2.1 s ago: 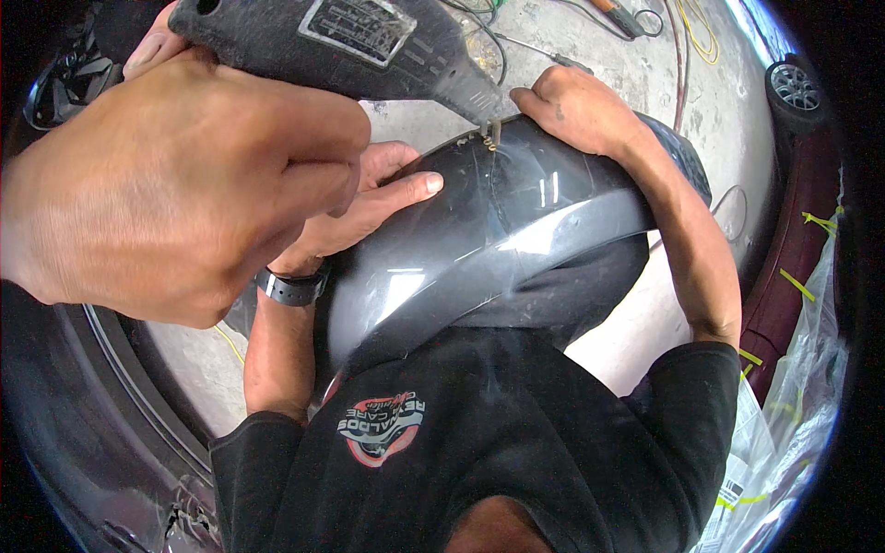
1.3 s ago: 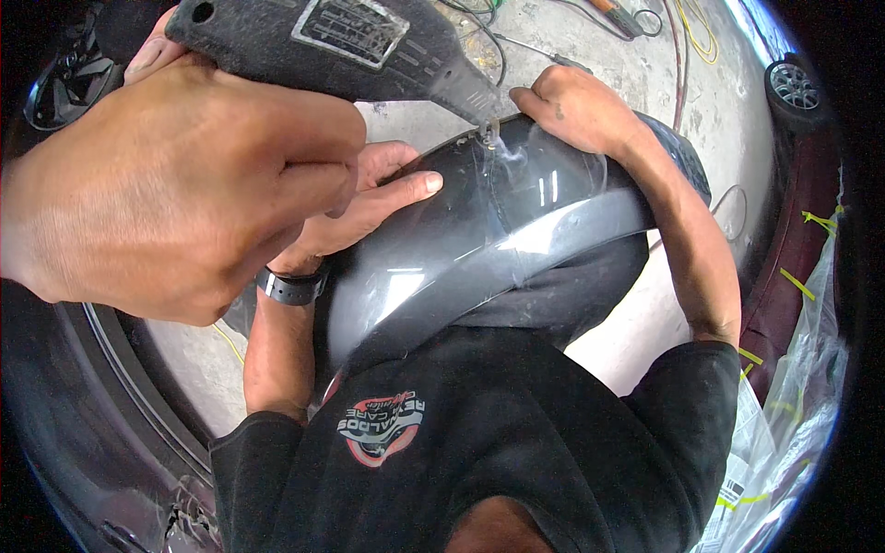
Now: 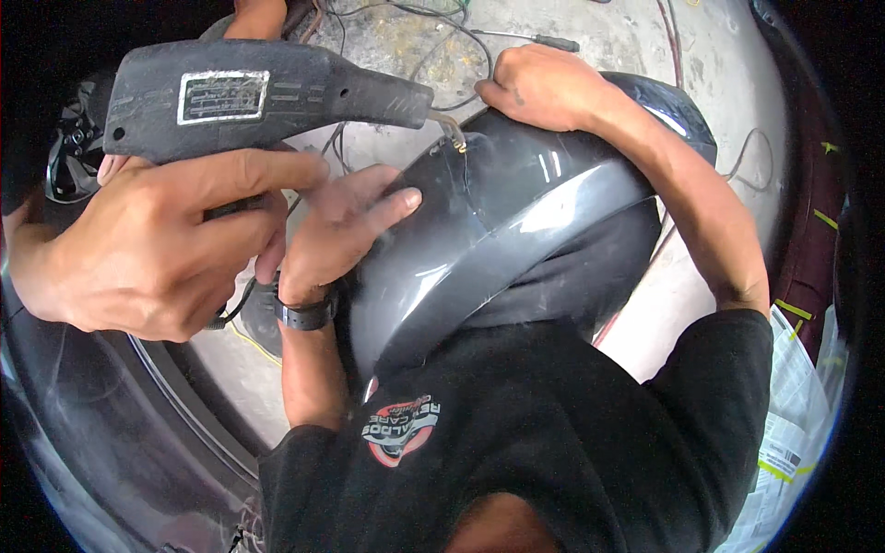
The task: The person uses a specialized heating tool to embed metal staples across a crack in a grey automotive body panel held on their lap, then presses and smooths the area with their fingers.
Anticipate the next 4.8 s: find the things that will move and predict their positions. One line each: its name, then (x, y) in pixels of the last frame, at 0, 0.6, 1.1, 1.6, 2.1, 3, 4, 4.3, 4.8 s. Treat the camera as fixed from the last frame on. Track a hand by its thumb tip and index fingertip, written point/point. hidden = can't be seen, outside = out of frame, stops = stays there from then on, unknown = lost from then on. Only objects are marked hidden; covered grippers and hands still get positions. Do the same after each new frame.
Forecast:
left hand: (411, 199)/(409, 190) (429, 194)/(426, 195) (429, 191)/(428, 200) (425, 200)/(425, 201) (429, 206)/(428, 207) stops
right hand: (481, 85)/(518, 92) (488, 86)/(530, 93) (490, 82)/(534, 93) (491, 89)/(531, 99) stops

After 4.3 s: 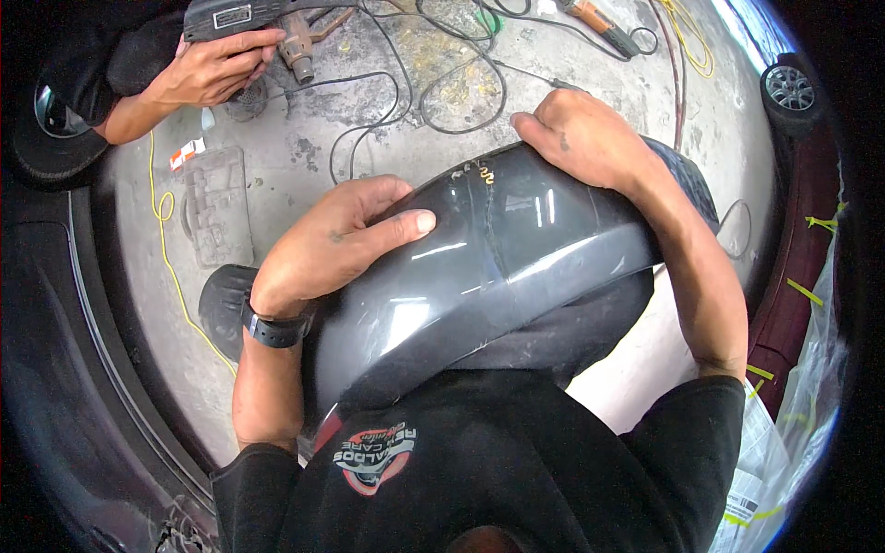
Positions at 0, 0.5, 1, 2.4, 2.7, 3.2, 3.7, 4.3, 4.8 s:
left hand: (431, 220)/(425, 223) (431, 219)/(428, 223) (432, 218)/(428, 219) (432, 217)/(427, 217) (429, 216)/(427, 213) (436, 212)/(431, 208) (455, 207)/(441, 214) (453, 205)/(434, 219) (462, 203)/(445, 217)

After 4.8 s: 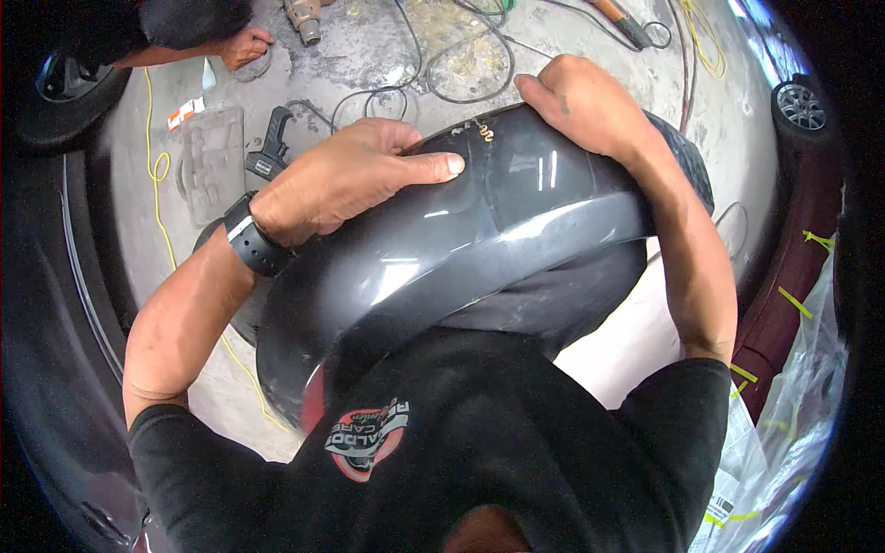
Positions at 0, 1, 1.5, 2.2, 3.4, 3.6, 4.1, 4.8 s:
left hand: (463, 165)/(445, 179) (457, 162)/(441, 134) (444, 172)/(458, 157) (442, 162)/(438, 112) (431, 183)/(430, 177) (430, 185)/(427, 181) (436, 180)/(430, 179) (437, 180)/(428, 178)

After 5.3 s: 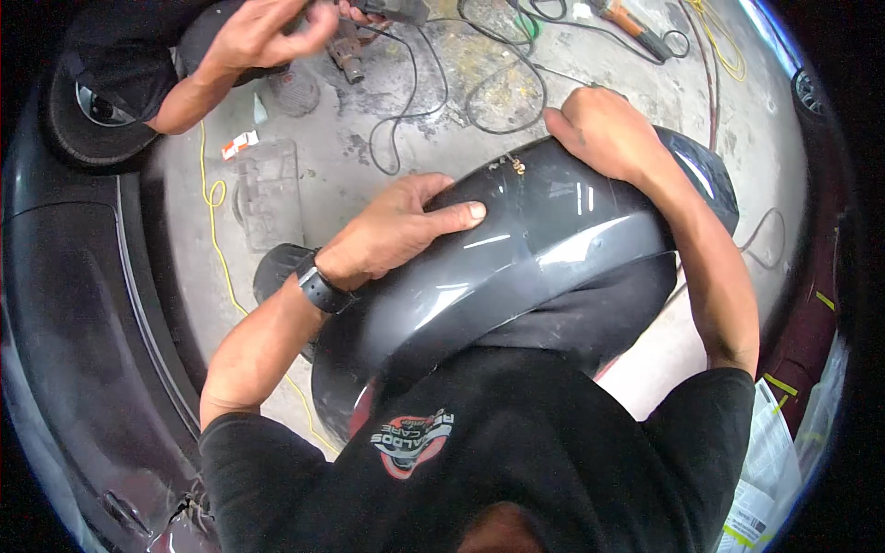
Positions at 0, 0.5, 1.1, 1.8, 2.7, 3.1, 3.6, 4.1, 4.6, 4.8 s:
grey automotive body panel: (514, 249) (512, 249) (514, 249) (519, 247) (520, 250) (520, 248) (525, 251) (530, 259) stops
right hand: (549, 117)/(578, 126) (551, 113)/(579, 125) (553, 115)/(581, 128) (551, 115)/(579, 124) (551, 114)/(575, 122) (547, 109)/(583, 125) (552, 115)/(585, 132) (562, 118)/(599, 142) stops

